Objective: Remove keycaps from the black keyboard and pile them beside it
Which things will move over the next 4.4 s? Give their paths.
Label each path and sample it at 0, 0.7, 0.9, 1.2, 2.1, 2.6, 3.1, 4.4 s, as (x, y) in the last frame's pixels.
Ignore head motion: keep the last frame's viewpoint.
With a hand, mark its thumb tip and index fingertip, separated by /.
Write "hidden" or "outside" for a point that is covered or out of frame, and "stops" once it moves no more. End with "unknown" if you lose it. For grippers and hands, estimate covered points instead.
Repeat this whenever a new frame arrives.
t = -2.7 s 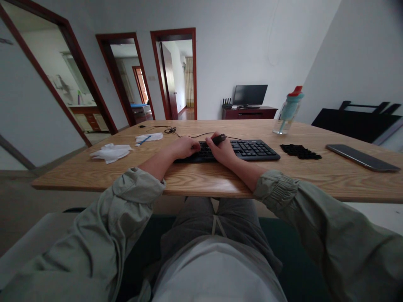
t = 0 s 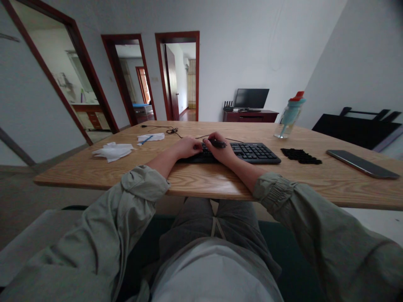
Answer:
black keycap puller tool: (217, 144) (221, 141) (218, 140) (224, 135) (227, 132) (229, 132) (230, 132) (221, 135)
left hand: (200, 151)/(200, 152) (202, 144)/(202, 136) (206, 147)/(207, 138) (209, 150)/(212, 142) (207, 142)/(205, 135) (199, 142)/(202, 141) (197, 142)/(202, 140) (203, 143)/(204, 137)
right hand: (206, 141)/(209, 142) (206, 139)/(212, 139) (206, 139)/(209, 140) (213, 133)/(216, 139) (220, 128)/(225, 132) (223, 128)/(227, 132) (223, 129)/(227, 132) (212, 132)/(217, 136)

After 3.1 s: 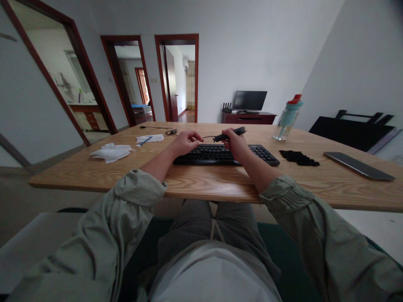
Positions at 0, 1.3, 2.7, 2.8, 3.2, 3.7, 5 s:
black keycap puller tool: (229, 134) (221, 137) (215, 138) (214, 136) (213, 136) (212, 134) (202, 132)
left hand: (197, 143)/(202, 142) (203, 145)/(203, 139) (205, 145)/(208, 139) (204, 145)/(207, 140) (205, 145)/(206, 142) (209, 142)/(209, 138) (205, 134)/(201, 132)
right hand: (223, 131)/(226, 134) (212, 134)/(217, 138) (209, 141)/(211, 134) (209, 141)/(211, 136) (211, 141)/(211, 139) (211, 139)/(215, 133) (207, 144)/(206, 140)

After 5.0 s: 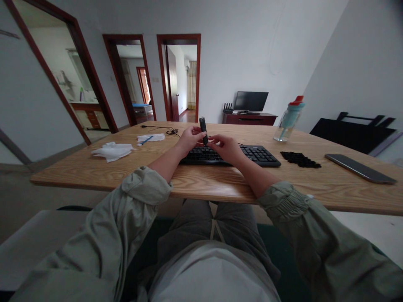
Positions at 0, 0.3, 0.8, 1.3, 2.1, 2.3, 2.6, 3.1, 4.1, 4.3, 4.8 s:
black keycap puller tool: (204, 132) (210, 133) (211, 135) (212, 137) (209, 140) (210, 141) (211, 140) (213, 141) (200, 129) stops
left hand: (206, 134)/(203, 132) (210, 133)/(207, 133) (213, 136)/(209, 136) (215, 136)/(215, 136) (211, 135)/(212, 137) (211, 136)/(211, 139) (211, 136)/(210, 141) (213, 136)/(213, 140) (198, 120)/(198, 126) stops
right hand: (208, 144)/(207, 140) (211, 139)/(210, 137) (213, 137)/(210, 138) (211, 139)/(214, 139) (211, 141)/(210, 142) (212, 141)/(211, 144) (213, 141)/(214, 145) (211, 141)/(214, 145) (212, 146)/(207, 146) (211, 151)/(206, 149) (212, 151)/(206, 146)

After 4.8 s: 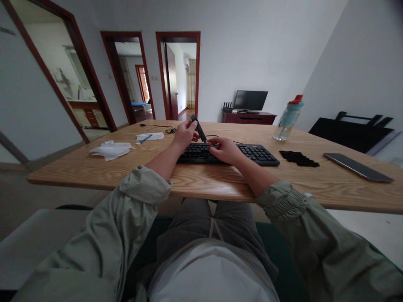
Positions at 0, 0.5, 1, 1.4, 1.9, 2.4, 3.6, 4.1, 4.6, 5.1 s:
black keycap puller tool: (199, 129) (212, 141) (212, 144) (211, 144) (208, 142) (213, 134) (221, 131) (218, 130) (221, 137) (218, 138)
left hand: (197, 121)/(198, 126) (214, 134)/(214, 136) (214, 140)/(218, 135) (212, 140)/(219, 138) (210, 139)/(216, 139) (210, 141)/(217, 137) (211, 142)/(212, 139) (207, 144)/(207, 146) (199, 149)/(200, 145) (198, 150)/(200, 146)
right hand: (211, 150)/(206, 144) (215, 132)/(213, 141) (213, 132)/(215, 144) (211, 131)/(215, 142) (209, 131)/(213, 141) (211, 131)/(217, 140) (229, 117)/(229, 127) (216, 126)/(215, 128) (212, 138)/(217, 138) (213, 134)/(215, 139)

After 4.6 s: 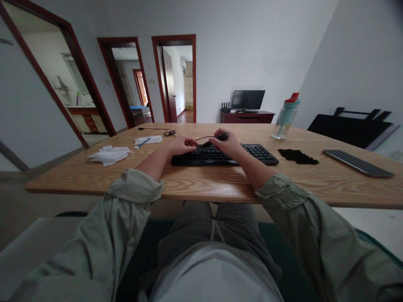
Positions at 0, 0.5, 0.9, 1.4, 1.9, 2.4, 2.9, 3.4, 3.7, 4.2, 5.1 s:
black keycap puller tool: (219, 138) (216, 140) (215, 140) (215, 140) (216, 140) (216, 141) (215, 139) (216, 141) (215, 140) (216, 153) (210, 133)
left hand: (198, 151)/(199, 147) (196, 152)/(199, 148) (195, 152)/(198, 148) (195, 152)/(198, 148) (194, 153)/(198, 149) (195, 154)/(199, 148) (197, 153)/(197, 148) (197, 154)/(199, 154) (196, 154)/(198, 154) (194, 156)/(197, 157) (207, 149)/(206, 147)
right hand: (209, 140)/(214, 139) (211, 136)/(212, 140) (209, 136)/(212, 140) (210, 136)/(212, 140) (210, 135)/(213, 140) (210, 138)/(212, 142) (210, 135)/(212, 140) (209, 138)/(213, 141) (208, 137)/(211, 141) (207, 155)/(209, 153) (207, 141)/(206, 136)

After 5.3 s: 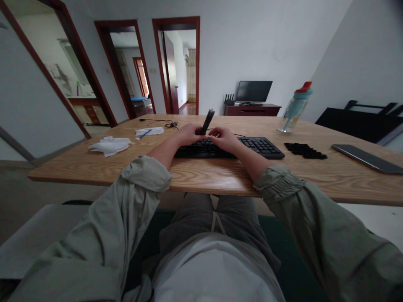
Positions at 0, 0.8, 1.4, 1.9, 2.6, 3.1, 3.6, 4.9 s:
black keycap puller tool: (207, 122) (202, 122) (202, 123) (202, 123) (198, 127) (199, 126) (205, 127) (169, 111)
left hand: (208, 139)/(205, 137) (205, 138)/(203, 137) (205, 137)/(203, 137) (205, 136)/(203, 136) (203, 134)/(201, 138) (202, 133)/(201, 136) (201, 134)/(202, 131) (173, 117)/(173, 116)
right hand: (210, 138)/(209, 137) (203, 147)/(198, 147) (202, 147)/(198, 145) unknown

